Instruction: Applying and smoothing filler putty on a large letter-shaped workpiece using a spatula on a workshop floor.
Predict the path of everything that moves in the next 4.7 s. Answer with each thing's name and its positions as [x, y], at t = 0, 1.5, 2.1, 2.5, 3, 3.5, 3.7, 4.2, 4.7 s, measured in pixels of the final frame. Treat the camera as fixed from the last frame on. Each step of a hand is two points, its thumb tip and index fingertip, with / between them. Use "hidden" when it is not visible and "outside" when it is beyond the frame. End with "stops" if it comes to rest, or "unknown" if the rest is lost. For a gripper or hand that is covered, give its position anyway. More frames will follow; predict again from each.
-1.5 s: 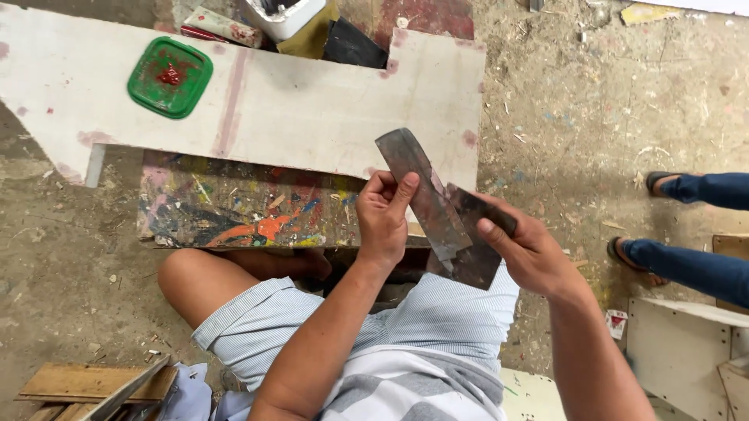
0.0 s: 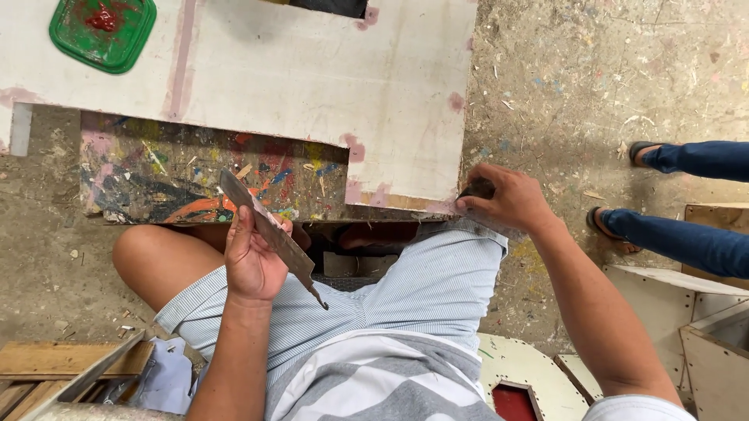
long narrow metal putty blade: [269, 234] [370, 217] [282, 169] [288, 172] [276, 216] [6, 181] [11, 167] [27, 222] [123, 249]
wide rectangular metal scraper: [477, 201] [457, 216] [414, 200] [370, 210] [406, 171] [499, 184] [480, 171] [496, 144] [530, 86]
large white numeral-shaped wooden workpiece: [240, 64] [240, 64] [240, 64] [240, 64] [240, 64] [240, 64] [234, 62] [243, 78] [295, 73]
green plastic lid with red paste: [103, 23] [103, 23] [103, 23] [103, 23] [103, 23] [103, 23] [97, 18] [107, 56] [168, 79]
left hand: [244, 210]/[252, 213] [341, 187]/[347, 181] [259, 173]/[251, 153] [294, 183]/[291, 160] [258, 198]/[264, 185] outside outside/[0, 148] [13, 190]/[42, 195] [114, 212]/[121, 238]
right hand: [459, 201]/[470, 185] [466, 181]/[447, 195] [431, 179]/[434, 180] [374, 187]/[382, 179] [423, 144]/[418, 126] [517, 158]/[496, 151] [486, 147]/[479, 148] [495, 121]/[489, 121] [528, 60]/[525, 67]

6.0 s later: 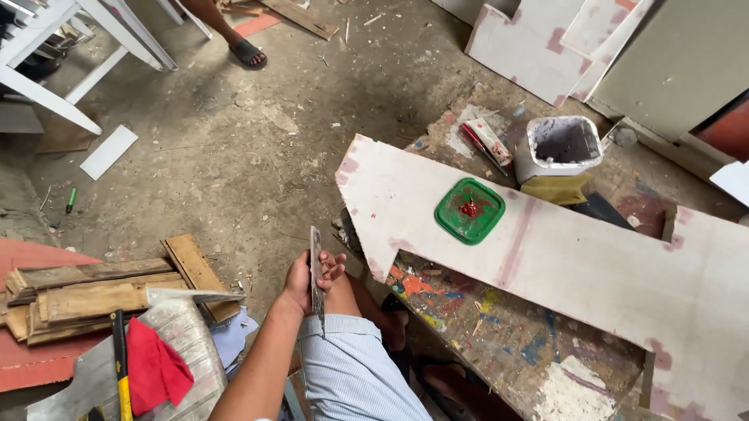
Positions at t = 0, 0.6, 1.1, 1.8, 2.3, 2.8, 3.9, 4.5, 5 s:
long narrow metal putty blade: [316, 276] [300, 256] [262, 354] [251, 336] [242, 323] [334, 231] [334, 242] stops
wide rectangular metal scraper: hidden [584, 359] [554, 371] [545, 367] [517, 355] [458, 303] [397, 245] [414, 256] [399, 245]
left hand: [319, 252]/[322, 257] [295, 240]/[303, 244] [306, 365]/[300, 367] [350, 391]/[339, 388] [257, 305]/[249, 324] [331, 207]/[339, 225] [334, 214]/[340, 222] stops
right hand: outside/[746, 329] [622, 358]/[608, 338] [587, 359]/[555, 339] [577, 366]/[551, 340] [533, 346]/[527, 333] [462, 298]/[451, 274] [394, 276]/[375, 278] [409, 290]/[392, 287] [405, 277]/[375, 276]

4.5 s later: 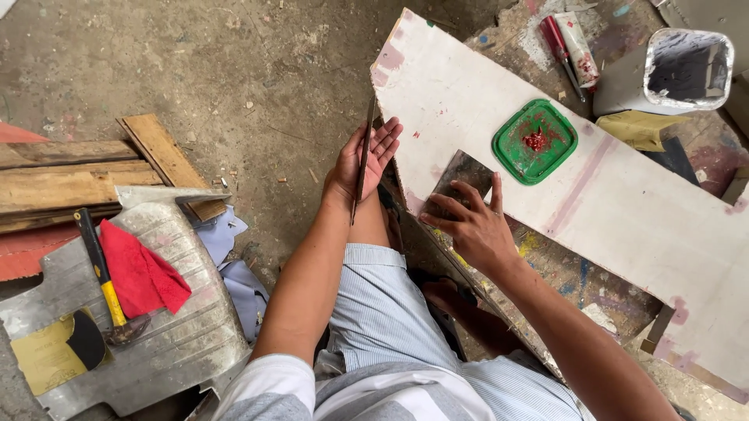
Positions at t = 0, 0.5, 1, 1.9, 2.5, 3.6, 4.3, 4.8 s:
wide rectangular metal scraper: [459, 186] [445, 171] [453, 179] [456, 176] [437, 161] [451, 180] [453, 216] [402, 220]
left hand: [367, 121]/[373, 134] [368, 121]/[374, 135] [367, 121]/[373, 134] [368, 120]/[383, 124] [369, 120]/[389, 118] stops
right hand: [447, 225]/[427, 219] [444, 210]/[411, 206] [453, 217]/[421, 213] [452, 212]/[423, 209] [438, 196]/[407, 195] [445, 215]/[416, 209] [452, 214]/[457, 181] [408, 215]/[418, 214]

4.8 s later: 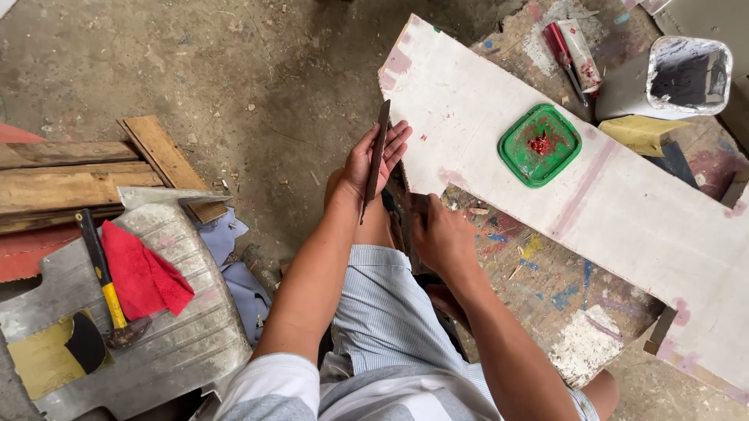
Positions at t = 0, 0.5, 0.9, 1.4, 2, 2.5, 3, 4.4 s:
long narrow metal putty blade: [377, 157] [377, 157] [378, 156] [377, 157] [386, 162] [525, 261] [536, 259] [537, 238]
wide rectangular metal scraper: [410, 222] [433, 245] [437, 238] [461, 261] [539, 291] [595, 268] [570, 318] [576, 325]
left hand: [379, 124]/[397, 122] [381, 124]/[399, 122] [381, 123]/[398, 121] [380, 123]/[397, 121] [383, 129]/[391, 127] [519, 216]/[501, 242] [531, 216]/[514, 240] [530, 216]/[513, 237]
right hand: [416, 217]/[425, 217] [436, 256]/[443, 256] [440, 245]/[448, 241] [456, 253]/[463, 251] [557, 280]/[555, 272] [641, 278]/[619, 249] [581, 304]/[552, 279] [605, 313]/[602, 305]

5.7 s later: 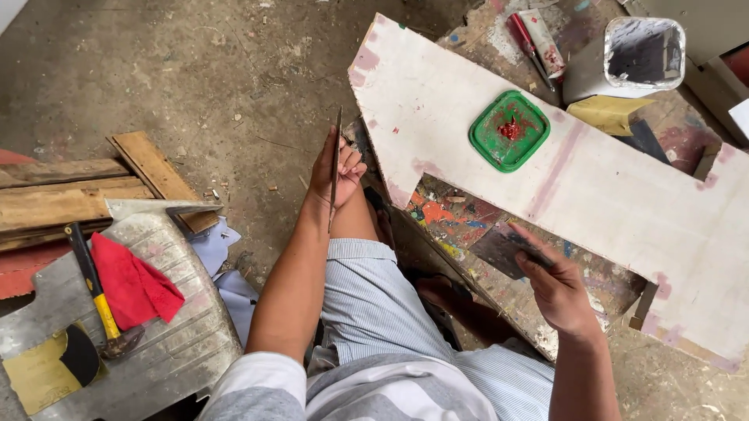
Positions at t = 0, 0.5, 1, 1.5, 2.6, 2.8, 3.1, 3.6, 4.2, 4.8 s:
long narrow metal putty blade: [336, 167] [322, 175] [332, 165] [429, 201] [493, 252] [496, 255] [500, 250] [496, 213] [481, 191] [503, 189]
wide rectangular metal scraper: [510, 249] [542, 286] outside outside [593, 343] stops
green plastic lid with red paste: [509, 131] [509, 131] [509, 131] [509, 131] [509, 131] [509, 131] [509, 131] [513, 129] [479, 109] [479, 111]
left hand: [330, 129]/[339, 151] [325, 132]/[335, 145] [336, 129]/[343, 147] [440, 175]/[440, 185] [523, 236]/[521, 225] [525, 235]/[527, 221] [531, 233]/[512, 236] [529, 192]/[527, 177] [514, 165]/[496, 148] [541, 174]/[499, 179]
right hand: [526, 257]/[520, 226] [560, 295]/[567, 267] outside outside [632, 355]/[611, 330] [632, 354]/[615, 333] [632, 353]/[614, 332] [627, 353]/[623, 338] stops

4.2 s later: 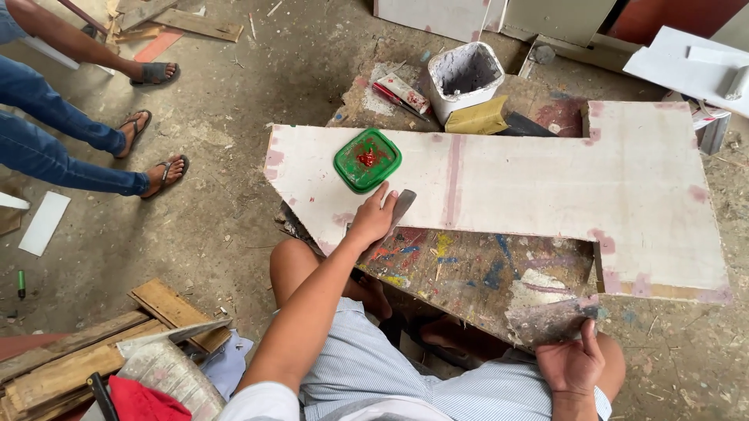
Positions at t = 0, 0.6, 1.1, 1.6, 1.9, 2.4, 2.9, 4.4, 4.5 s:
long narrow metal putty blade: [389, 222] [406, 213] [408, 215] [407, 214] [324, 202] [266, 203] [287, 237] [281, 251] [282, 251]
wide rectangular metal scraper: [554, 320] [552, 319] [555, 320] [554, 319] [554, 321] [529, 256] [580, 235] hidden hidden
large white numeral-shaped wooden workpiece: [490, 184] [490, 184] [490, 184] [490, 184] [490, 184] [483, 184] [517, 175] [444, 184] [444, 184]
green plastic lid with red paste: [367, 160] [366, 162] [366, 162] [366, 162] [366, 162] [365, 163] [398, 183] [376, 194] [376, 194]
left hand: [397, 192]/[390, 184] [430, 189]/[399, 207] [428, 189]/[395, 204] [426, 187]/[395, 204] [328, 169]/[334, 182] [274, 172]/[270, 175] [302, 208]/[296, 231] [269, 230]/[278, 239] [268, 229]/[278, 238]
right hand: [591, 320]/[582, 305] [590, 319]/[579, 304] [590, 318]/[581, 308] [585, 316]/[570, 293] [587, 316]/[574, 300] [570, 250]/[558, 246] [615, 226]/[604, 214] [314, 209]/[301, 209] [313, 210]/[300, 210]

